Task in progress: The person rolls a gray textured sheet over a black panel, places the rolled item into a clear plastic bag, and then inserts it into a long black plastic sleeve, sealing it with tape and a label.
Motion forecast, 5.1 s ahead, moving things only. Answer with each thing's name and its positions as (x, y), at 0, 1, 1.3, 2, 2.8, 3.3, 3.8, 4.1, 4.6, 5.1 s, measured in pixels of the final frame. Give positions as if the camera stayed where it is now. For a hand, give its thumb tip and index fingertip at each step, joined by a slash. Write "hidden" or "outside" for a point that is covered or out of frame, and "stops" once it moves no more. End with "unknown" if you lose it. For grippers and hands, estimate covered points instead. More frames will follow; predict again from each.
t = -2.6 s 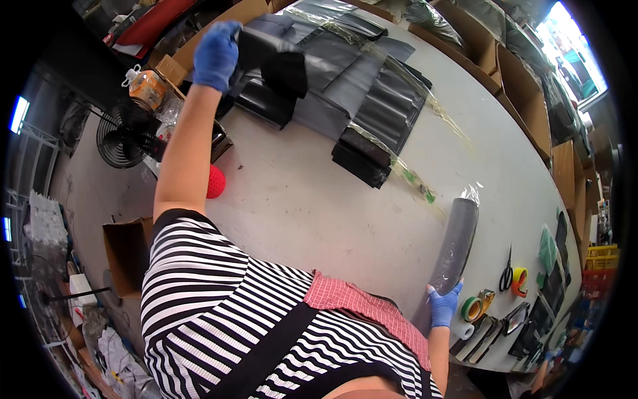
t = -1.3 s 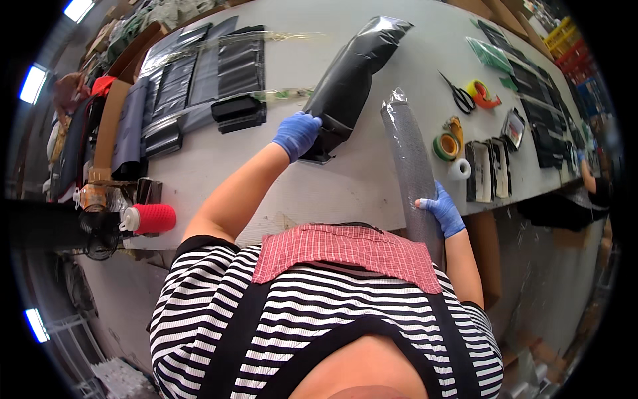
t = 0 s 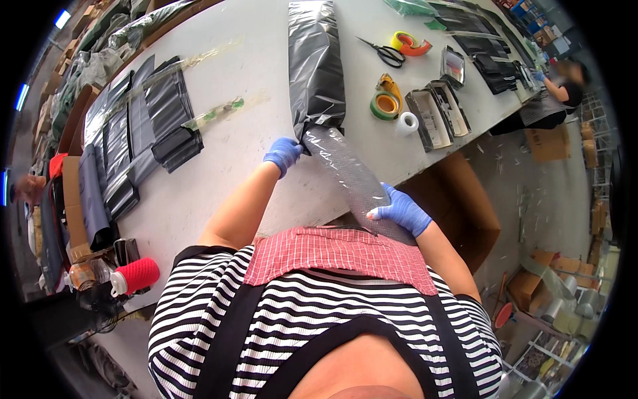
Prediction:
long black plastic sleeve: (317, 68) (266, 53) (255, 54) (284, 100) (278, 96) (271, 95) (268, 98) (273, 99) (293, 108) (301, 112)
gray roll in clear bag: (354, 182) (316, 150) (289, 155) hidden hidden hidden hidden hidden hidden hidden
small white card: hidden hidden hidden hidden (461, 124) (445, 119) (445, 117) (445, 114) (320, 183) hidden
left hand: (302, 150)/(299, 147) (277, 122)/(276, 124) (259, 122)/(258, 122) (295, 191)/(300, 186) (274, 179)/(271, 179) (269, 179)/(265, 182) (268, 181)/(264, 184) (272, 184)/(268, 184) (288, 177)/(288, 175) (290, 156)/(290, 165)
right hand: (371, 216)/(372, 188) (300, 144)/(320, 119) (289, 94)/(298, 78) (335, 170)/(330, 172) (388, 155)/(384, 156) (449, 125)/(447, 125) (448, 125)/(447, 126) (448, 115)/(449, 119) (328, 184)/(327, 187) (305, 174)/(305, 168)

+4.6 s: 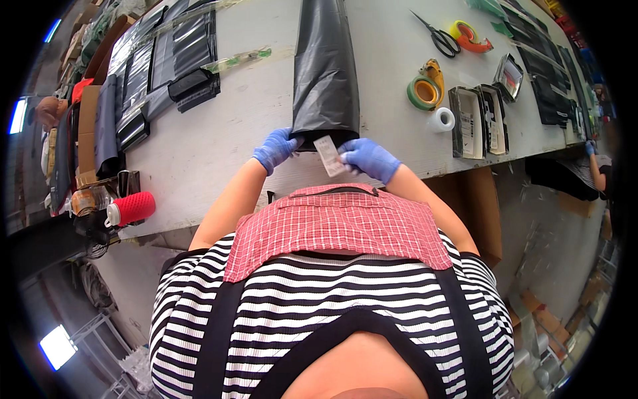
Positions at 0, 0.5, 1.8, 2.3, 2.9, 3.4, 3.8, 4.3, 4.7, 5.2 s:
long black plastic sleeve: (325, 68) (333, 74) (329, 73) (325, 65) (321, 66) (328, 56) (310, 70) (319, 70) (328, 69) (328, 69)
white shipping label: (467, 124) (467, 124) (467, 124) (467, 124) (467, 124) (467, 124) (467, 124) (461, 125) (447, 94) (373, 92)
left hand: (302, 139)/(303, 136) (308, 118)/(307, 127) (293, 86)/(323, 80) (302, 82)/(324, 72) (277, 117)/(278, 109) (334, 75)/(313, 55) (309, 105)/(281, 91) unknown
right hand: (340, 159)/(339, 161) (318, 142)/(321, 135) (411, 215)/(416, 206) (357, 115)/(353, 111) (354, 103)/(358, 110) (328, 80)/(348, 65) (381, 132)/(381, 119) (455, 139)/(462, 134) (438, 115)/(439, 114) (376, 131)/(373, 119)

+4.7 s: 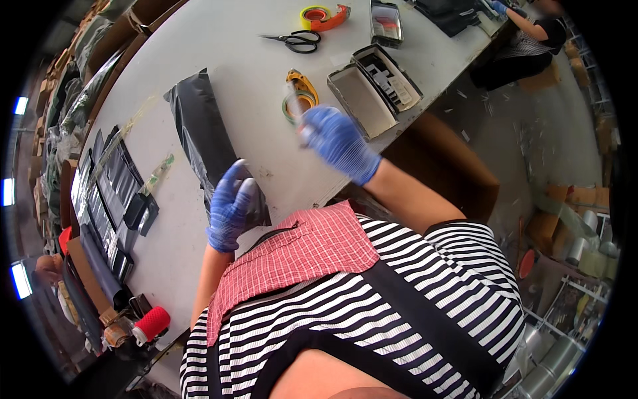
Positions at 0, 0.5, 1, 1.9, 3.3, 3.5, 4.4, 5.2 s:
long black plastic sleeve: (211, 148) (211, 148) (211, 148) (211, 148) (211, 148) (211, 148) (220, 164) (206, 150)
white shipping label: (295, 110) (225, 168) (210, 180) (191, 185) (166, 129) (172, 110) (192, 126) (191, 137)
white label backing paper: hidden hidden hidden hidden (394, 163) (414, 192) hidden hidden
yellow tape dispenser with green tape: (302, 95) (302, 95) (302, 95) (302, 95) (302, 95) (302, 95) (302, 95) (268, 86)
left hand: (251, 184)/(243, 164) (235, 185)/(248, 177) (217, 198)/(208, 179) (222, 211)/(209, 185) (160, 151)/(160, 147) (179, 139)/(177, 137) (226, 133)/(201, 115) (227, 165)/(199, 139)
right hand: (304, 132)/(307, 129) (255, 190)/(247, 182) (239, 193)/(246, 196) (245, 190)/(245, 190) (405, 168)/(412, 169) (420, 198)/(427, 199) (376, 181)/(383, 185) (271, 84)/(275, 77)

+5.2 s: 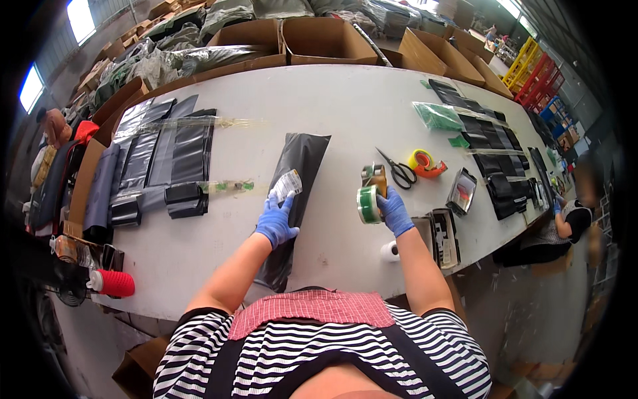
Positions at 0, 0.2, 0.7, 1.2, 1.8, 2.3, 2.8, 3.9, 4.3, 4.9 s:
long black plastic sleeve: (289, 204) (287, 208) (284, 219) (293, 220) (264, 185) (251, 195) (235, 197) (231, 204) (250, 170) hidden
white shipping label: (286, 186) (284, 187) (293, 205) (302, 194) hidden hidden hidden (229, 181) (238, 144) hidden
yellow tape dispenser with green tape: (371, 196) (358, 206) (335, 271) (340, 250) (257, 222) (331, 252) (276, 233) (355, 215) stops
left hand: (297, 229)/(290, 192) (301, 216)/(297, 208) (308, 254)/(315, 270) (256, 221)/(246, 216) (266, 246)/(233, 221) (259, 263)/(240, 225) (242, 246)/(217, 215) (240, 217)/(239, 208) (259, 192)/(270, 176) (243, 262)/(247, 256)
right hand: (372, 194)/(374, 189) (363, 208)/(364, 190) (342, 283)/(350, 253) (349, 261)/(353, 239) (271, 235)/(273, 209) (339, 267)/(344, 243) (291, 246)/(283, 219) (319, 232)/(325, 219) (281, 246)/(284, 227) (306, 265)/(305, 266)

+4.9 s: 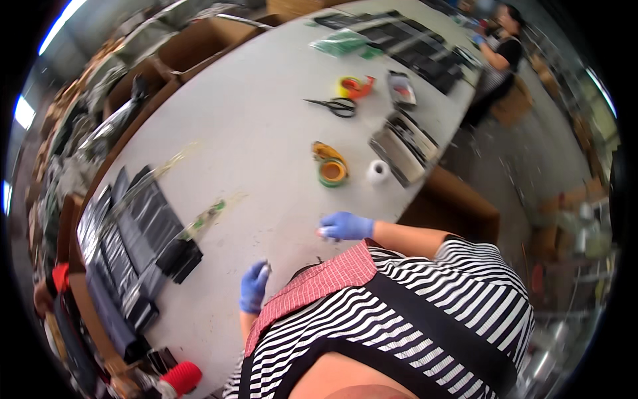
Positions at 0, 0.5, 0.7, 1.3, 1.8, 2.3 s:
left hand: (267, 269)/(267, 262) (339, 215)/(337, 208) (370, 219)/(370, 203) (370, 231)/(369, 212) (373, 231)/(373, 213) (372, 236)/(366, 225)
right hand: (321, 234)/(321, 236) (404, 272)/(402, 272) (409, 251)/(406, 254) (377, 186)/(369, 186) (367, 213)/(365, 205) (403, 237)/(398, 237)

